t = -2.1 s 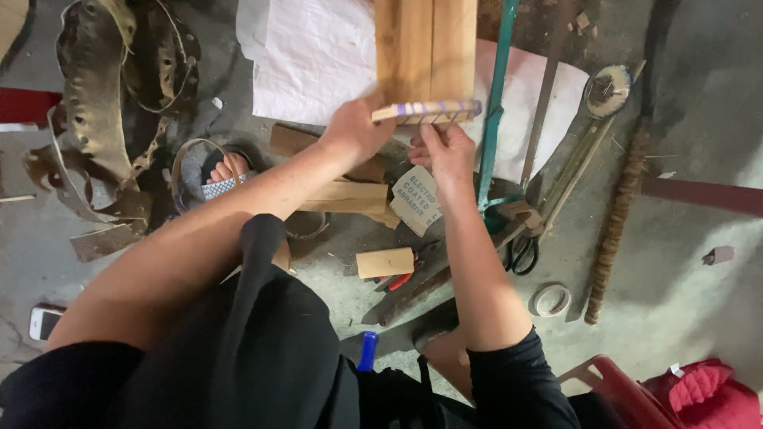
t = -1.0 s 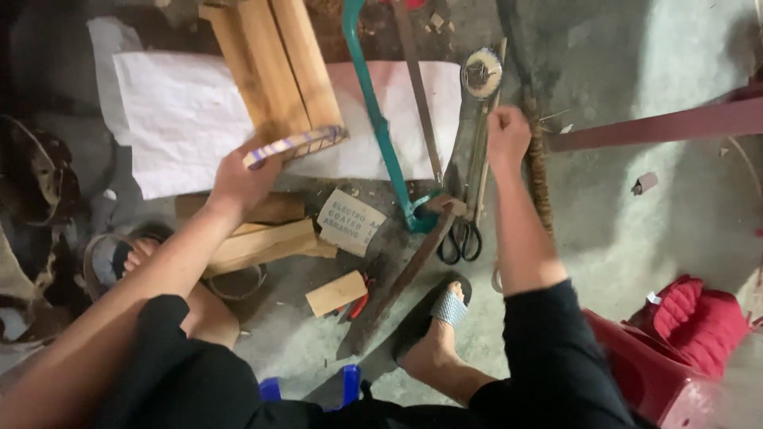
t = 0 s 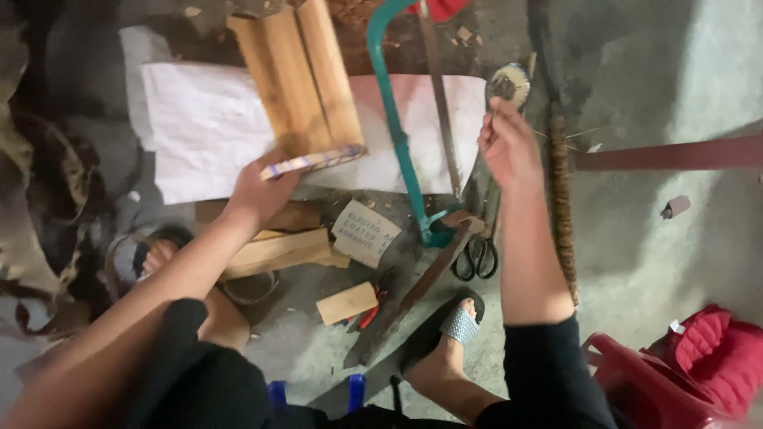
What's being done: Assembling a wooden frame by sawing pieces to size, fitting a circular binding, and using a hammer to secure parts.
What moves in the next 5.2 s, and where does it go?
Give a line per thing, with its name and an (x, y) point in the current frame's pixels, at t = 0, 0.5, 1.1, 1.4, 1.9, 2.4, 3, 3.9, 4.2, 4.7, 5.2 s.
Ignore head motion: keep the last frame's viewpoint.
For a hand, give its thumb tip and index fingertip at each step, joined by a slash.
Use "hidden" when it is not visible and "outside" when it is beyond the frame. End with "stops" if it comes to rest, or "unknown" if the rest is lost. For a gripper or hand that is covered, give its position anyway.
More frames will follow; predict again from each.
bamboo hoop with purple binding: (314, 161) (334, 154) (343, 149) (340, 147) (340, 148) (335, 153) (317, 154) (322, 149) (328, 129) (347, 147) (338, 143)
wide golden wooden slat: (278, 81) (292, 88) (301, 93) (302, 101) (307, 102) (304, 107) (295, 110) (301, 110) (314, 106) (308, 111) (306, 111)
narrow light wooden slat: (330, 74) (337, 76) (344, 79) (343, 87) (345, 91) (341, 96) (333, 99) (339, 97) (351, 96) (345, 97) (344, 95)
left hand: (302, 171)/(298, 176) (311, 169)/(309, 171) (313, 165)/(314, 166) (312, 162)/(314, 166) (312, 162)/(315, 167) (308, 164)/(311, 158) (321, 200)/(306, 195) (307, 176)/(291, 156) (312, 164)/(298, 152) (309, 196)/(292, 174) (309, 188)/(293, 177)
right hand: (493, 118)/(496, 104) (370, 210)/(362, 191) (345, 172)/(340, 168) (330, 170)/(326, 167) (330, 167)/(326, 165) (324, 165)/(323, 164) (320, 173)/(317, 168) (324, 170)/(321, 169) (330, 165)/(328, 159) (329, 160)/(330, 162) (329, 159)/(328, 162)

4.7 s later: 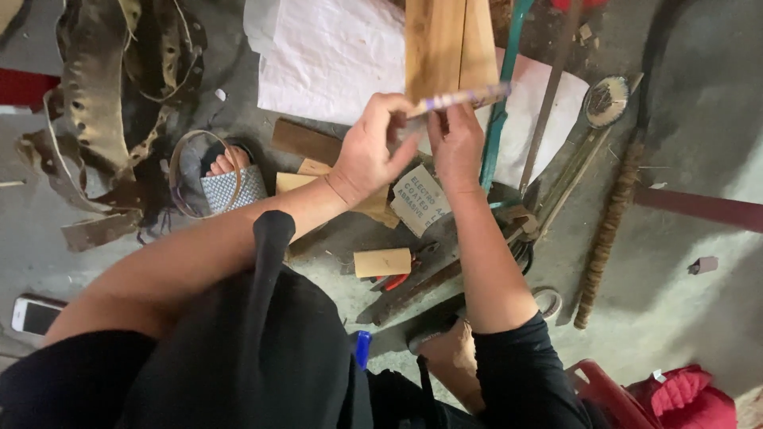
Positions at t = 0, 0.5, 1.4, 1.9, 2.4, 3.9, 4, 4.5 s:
bamboo hoop with purple binding: (458, 100) (450, 93) (462, 101) (452, 96) (441, 76) (439, 101) stops
wide golden wooden slat: (434, 50) (430, 49) (434, 48) (433, 48) (431, 50) (430, 33) (428, 35) (428, 41)
left hand: (420, 135)/(412, 107) (403, 131)/(392, 115) (421, 131)/(425, 115) (413, 136)/(423, 106) (427, 117)/(425, 111) (420, 114)/(421, 109) stops
right hand: (434, 109)/(435, 110) (432, 108)/(432, 109) (434, 109)/(437, 113) (432, 108)/(431, 112) (431, 112)/(431, 111) (488, 82)/(489, 63) stops

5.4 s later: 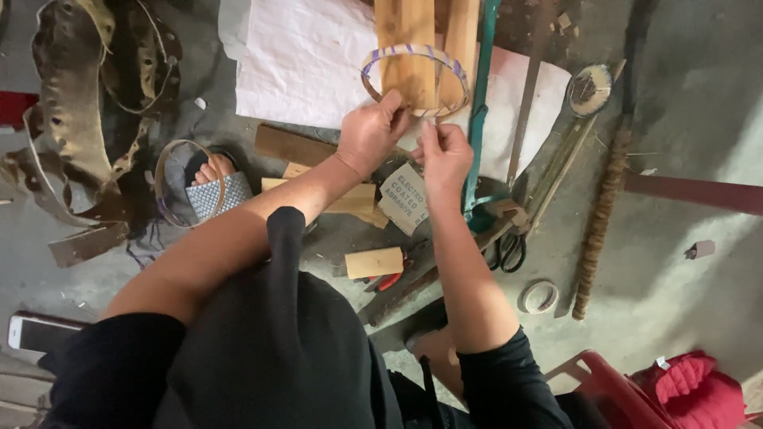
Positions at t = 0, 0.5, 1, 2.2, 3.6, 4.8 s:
bamboo hoop with purple binding: (415, 80) (415, 76) (437, 85) (467, 88) (460, 94) (476, 84)
wide golden wooden slat: (405, 50) (405, 46) (415, 31) stops
narrow light wooden slat: (459, 52) (460, 48) (474, 35) (467, 29) stops
left hand: (405, 111)/(396, 111) (406, 111)/(398, 109) (357, 114)/(361, 126) (383, 89)/(384, 82) stops
right hand: (431, 125)/(429, 134) (422, 104)/(444, 91) (438, 100)/(445, 108) (448, 84)/(453, 94) (446, 99)/(446, 99) (453, 104)/(452, 102)

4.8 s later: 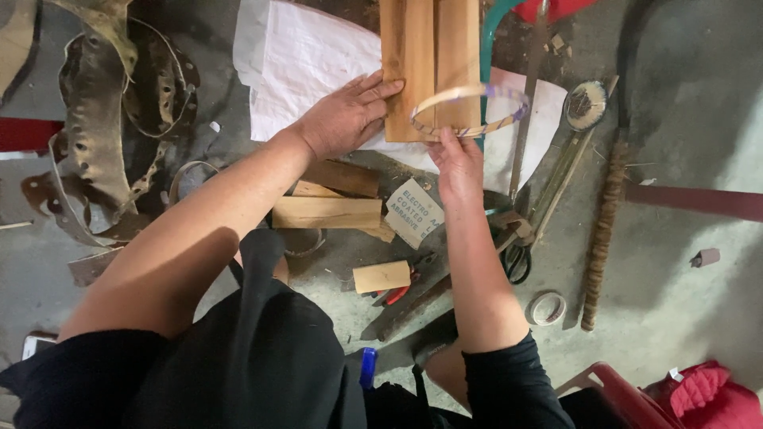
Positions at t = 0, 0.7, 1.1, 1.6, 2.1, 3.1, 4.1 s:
bamboo hoop with purple binding: (470, 111) (501, 73) (501, 73) (501, 73) (498, 74) (474, 118) (443, 118)
teal hacksaw: (483, 124) (483, 124) (487, 123) (511, 128) (510, 120) stops
left hand: (380, 121)/(384, 110) (382, 119)/(394, 100) (384, 117)/(386, 108) (384, 118)/(395, 98) (382, 119)/(388, 106) (383, 122)/(385, 111) (384, 119)/(392, 104)
right hand: (448, 132)/(447, 129) (483, 162)/(494, 155) (476, 167)/(489, 171) (495, 163)/(514, 155) (478, 112)/(482, 115) (477, 130)/(489, 123) (460, 130)/(480, 97)

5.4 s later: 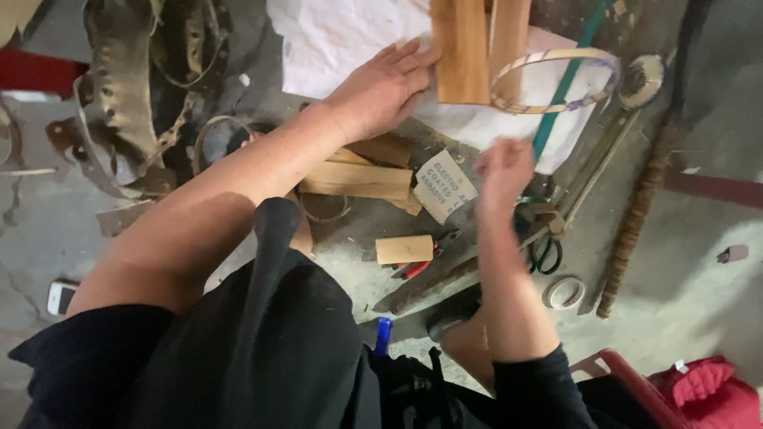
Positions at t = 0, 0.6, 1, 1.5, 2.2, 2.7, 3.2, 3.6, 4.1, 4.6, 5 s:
bamboo hoop with purple binding: (553, 81) (553, 81) (553, 81) (553, 81) (553, 81) (553, 81) (553, 81) (553, 81) (595, 57) (589, 96) (576, 110)
wide golden wooden slat: (460, 50) outside outside outside outside outside outside outside stops
narrow light wooden slat: (508, 50) (508, 50) (508, 50) (508, 50) (508, 50) (508, 50) (508, 50) (508, 50) (534, 30) (567, 14) (559, 24)
dark brown wooden slat: (381, 149) (381, 149) (381, 149) (354, 125) (296, 179) (298, 172) (214, 151) (297, 128) (510, 53) (528, 32) (515, 22)
pale wooden slat: (355, 180) (368, 154) (369, 185) (375, 189) stops
left hand: (421, 92)/(425, 77) (263, 112)/(273, 110) (257, 121)/(274, 130) (241, 132)/(260, 134) (281, 146)/(281, 154) (286, 164)/(292, 166) (277, 185)/(286, 167) (293, 187)/(328, 145) (466, 108)/(490, 87) (456, 124)/(486, 75) (451, 117)/(481, 69)
right hand: (506, 142)/(498, 140) (403, 177)/(396, 169) (400, 196)/(398, 186) (393, 156)/(405, 145) (423, 92)/(427, 49) (420, 23)/outside (329, 33)/outside (536, 114)/(531, 110) (547, 90)/(543, 93) (532, 106)/(537, 97) (527, 117)/(528, 112)

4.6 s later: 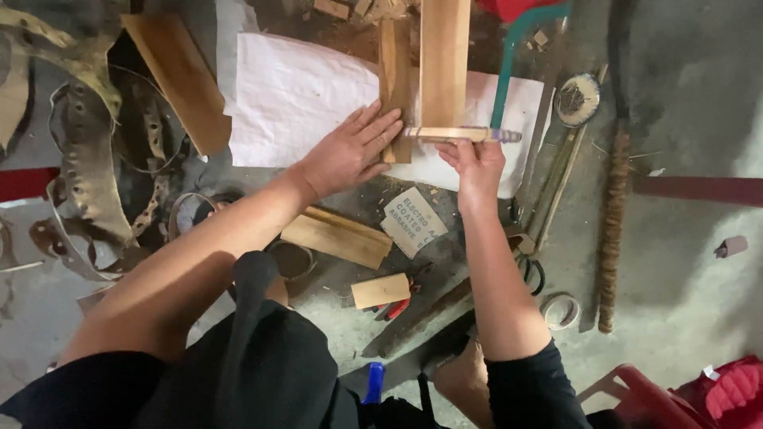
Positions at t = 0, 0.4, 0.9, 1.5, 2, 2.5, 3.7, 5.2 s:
bamboo hoop with purple binding: (463, 135) (444, 152) (440, 136) (437, 140) (433, 126) (432, 127) (420, 134) (421, 128)
narrow light wooden slat: (444, 63) (432, 75) (433, 68) (428, 86) (431, 84) (430, 85) (427, 88) (428, 91)
dark brown wooden slat: (396, 89) (391, 81) (371, 84) (373, 107) (366, 110) (355, 116) stops
left hand: (389, 167)/(403, 120) (388, 160)/(401, 115) (390, 155)/(399, 109) (389, 148)/(396, 107) (391, 148)/(397, 113) (386, 146)/(397, 110) (387, 145)/(389, 129) (386, 141)/(387, 103)
right hand: (461, 138)/(466, 129) (456, 149)/(456, 145) (458, 145)/(459, 139) (452, 143)/(456, 134) (451, 142)/(453, 133) (452, 141)/(453, 133) (445, 139)/(448, 128) (355, 218)/(341, 185)

